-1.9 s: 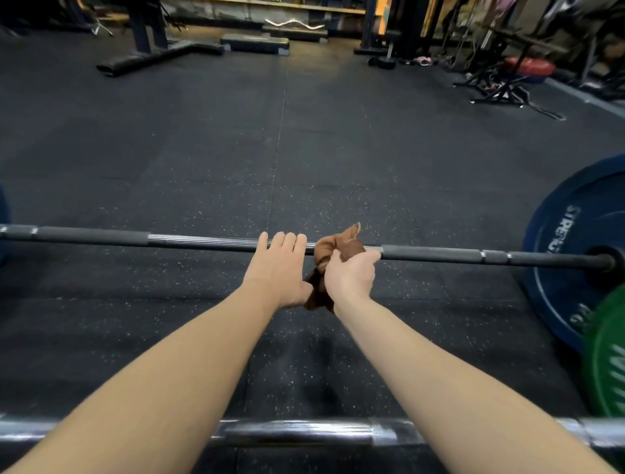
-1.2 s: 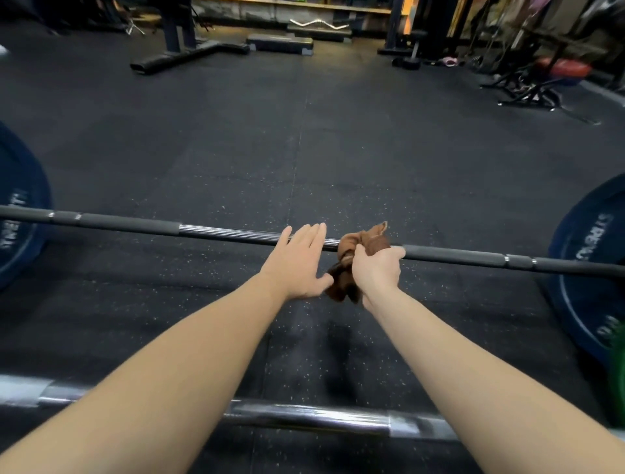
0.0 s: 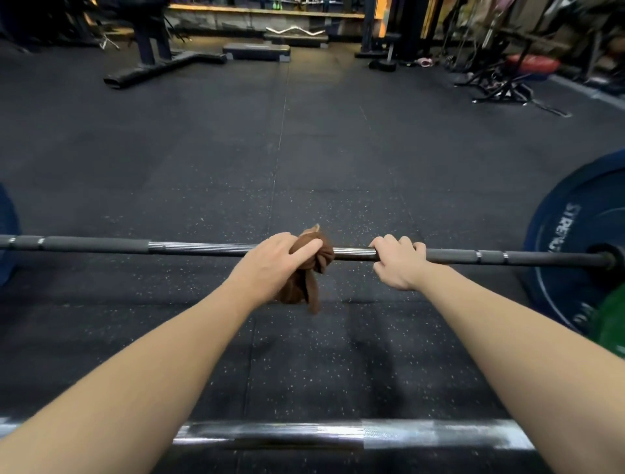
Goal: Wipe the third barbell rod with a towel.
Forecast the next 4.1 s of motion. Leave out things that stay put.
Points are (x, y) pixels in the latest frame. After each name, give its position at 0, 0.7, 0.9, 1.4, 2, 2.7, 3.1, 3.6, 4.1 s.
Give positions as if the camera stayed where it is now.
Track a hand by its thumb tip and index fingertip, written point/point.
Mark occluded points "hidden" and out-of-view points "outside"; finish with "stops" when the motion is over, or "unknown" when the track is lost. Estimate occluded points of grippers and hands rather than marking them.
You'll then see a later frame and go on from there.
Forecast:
brown towel: (309, 262) (359, 265) (330, 263) (276, 258) (231, 263) (207, 262) (171, 245) (222, 264) (171, 252)
left hand: (289, 266)/(314, 240) (340, 270)/(362, 244) (314, 271)/(338, 245) (260, 261)/(279, 243) (210, 263)/(230, 238) (191, 257)/(210, 229) (151, 255)/(169, 228) (202, 264)/(222, 236) (152, 256)/(166, 229)
right hand: (377, 260)/(372, 249) (388, 264)/(377, 246) (383, 264)/(376, 247) (395, 275)/(387, 259) (392, 277)/(387, 261) (273, 256)/(274, 245) (288, 280)/(280, 262) (279, 254)/(275, 246) (285, 268)/(279, 257)

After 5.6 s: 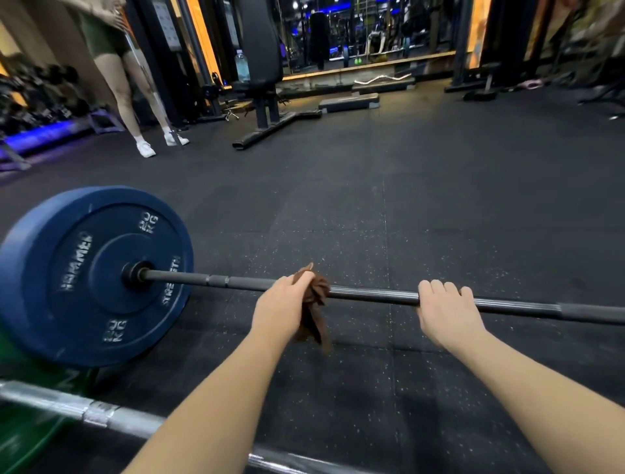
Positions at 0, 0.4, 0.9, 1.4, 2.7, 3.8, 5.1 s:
brown towel: (313, 300) (339, 306) (302, 293) (295, 289) (346, 297) (319, 296) (260, 290)
left hand: (297, 296)/(311, 273) (321, 298)/(334, 279) (289, 294)/(306, 274) (283, 298)/(292, 276) (331, 309)/(343, 289) (304, 298)/(315, 283) (250, 292)/(255, 280)
right hand: (426, 306)/(428, 300) (389, 301)/(390, 280) (354, 295)/(361, 285) (354, 295)/(362, 286) (369, 295)/(364, 286) (370, 294)/(364, 282) (356, 298)/(367, 292)

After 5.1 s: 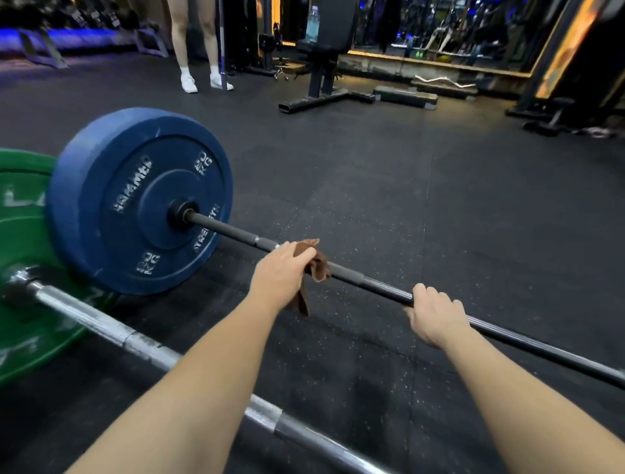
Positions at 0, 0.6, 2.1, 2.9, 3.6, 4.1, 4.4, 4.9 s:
brown towel: (311, 268) (337, 272) (243, 248) (215, 226) (196, 222) (216, 235) (214, 235) (237, 245)
left hand: (301, 266)/(310, 256) (327, 277)/(338, 259) (257, 254)/(244, 235) (209, 237)/(199, 218) (185, 233)/(176, 221) (225, 214)/(232, 210) (233, 210)/(222, 205) (255, 227)/(250, 230)
right hand: (406, 303)/(419, 301) (406, 303)/(420, 301) (409, 304)/(421, 302) (408, 306)/(421, 306) (411, 309)/(421, 306) (415, 318)/(424, 310) (413, 312)/(423, 308) (421, 326)/(422, 316)

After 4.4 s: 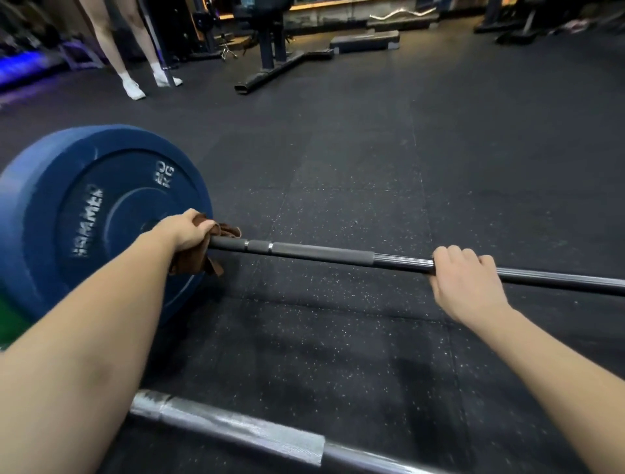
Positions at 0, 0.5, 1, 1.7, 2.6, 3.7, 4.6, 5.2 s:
brown towel: (200, 250) (228, 254) (204, 256) (243, 266) (289, 271) (376, 279) (547, 308) (436, 289)
left hand: (212, 217)/(200, 214) (241, 229)/(237, 234) (206, 222)/(202, 226) (253, 227)/(253, 232) (300, 233)/(299, 237) (388, 240)/(386, 243) (561, 258)/(550, 255) (448, 245)/(441, 247)
right hand: (438, 277)/(449, 271) (451, 290)/(451, 280) (453, 293)/(449, 280) (450, 293)/(448, 281) (447, 286)/(448, 276) (572, 299)/(599, 290) (577, 294)/(589, 277) (576, 294)/(594, 283)

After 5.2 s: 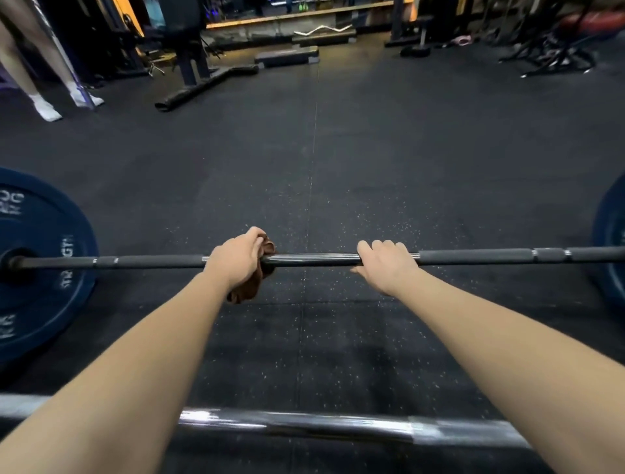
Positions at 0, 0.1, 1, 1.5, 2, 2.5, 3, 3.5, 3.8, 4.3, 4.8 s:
brown towel: (254, 274) (263, 273) (282, 272) (353, 275) (315, 273) (369, 273) (362, 275) (360, 274) (356, 273) (413, 271) (364, 270)
left hand: (257, 236)/(259, 239) (264, 237)/(266, 238) (283, 235)/(285, 237) (354, 238)/(356, 237) (319, 237)/(320, 238) (377, 238)/(370, 226) (363, 218)/(353, 227) (338, 267)/(326, 251) (336, 264)/(324, 253) stops
right hand: (352, 265)/(368, 254) (351, 264)/(368, 254) (400, 266)/(411, 251) (410, 261)/(416, 254) (409, 260)/(413, 253) (381, 295)/(399, 244) (347, 263)/(355, 224) (350, 249)/(368, 241) (344, 245)/(361, 244) (413, 240)/(425, 245) (360, 237)/(372, 240)

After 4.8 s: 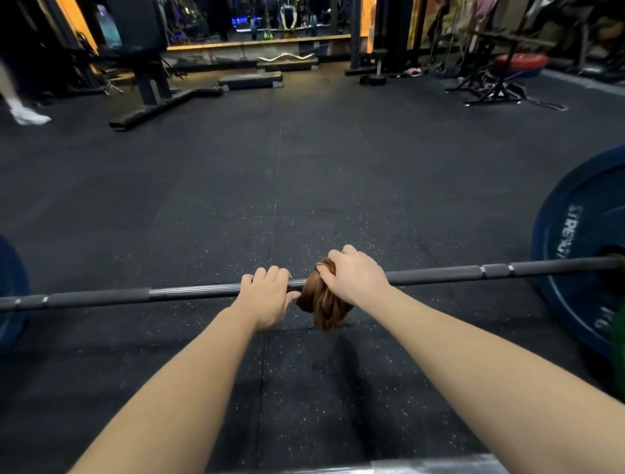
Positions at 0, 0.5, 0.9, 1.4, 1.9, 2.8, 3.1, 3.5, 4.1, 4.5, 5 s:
brown towel: (324, 297) (406, 287) (335, 298) (430, 294) (424, 298) (457, 291) (422, 296) (487, 284) (455, 288) (526, 279) (511, 286)
left hand: (297, 289)/(285, 280) (297, 289)/(284, 280) (296, 290)/(284, 280) (299, 293)/(285, 281) (383, 283)/(374, 261) (369, 301)/(360, 282) (381, 295)/(364, 275) (380, 282)/(368, 274) (381, 280)/(365, 270) stops
right hand: (319, 263)/(332, 265) (416, 254)/(428, 265) (331, 264)/(339, 267) (431, 260)/(442, 266) (423, 261)/(428, 261) (459, 250)/(464, 255) (413, 254)/(421, 259) (502, 243)/(504, 249) (462, 248)/(468, 255) (548, 238)/(552, 249) (526, 241)/(530, 250)

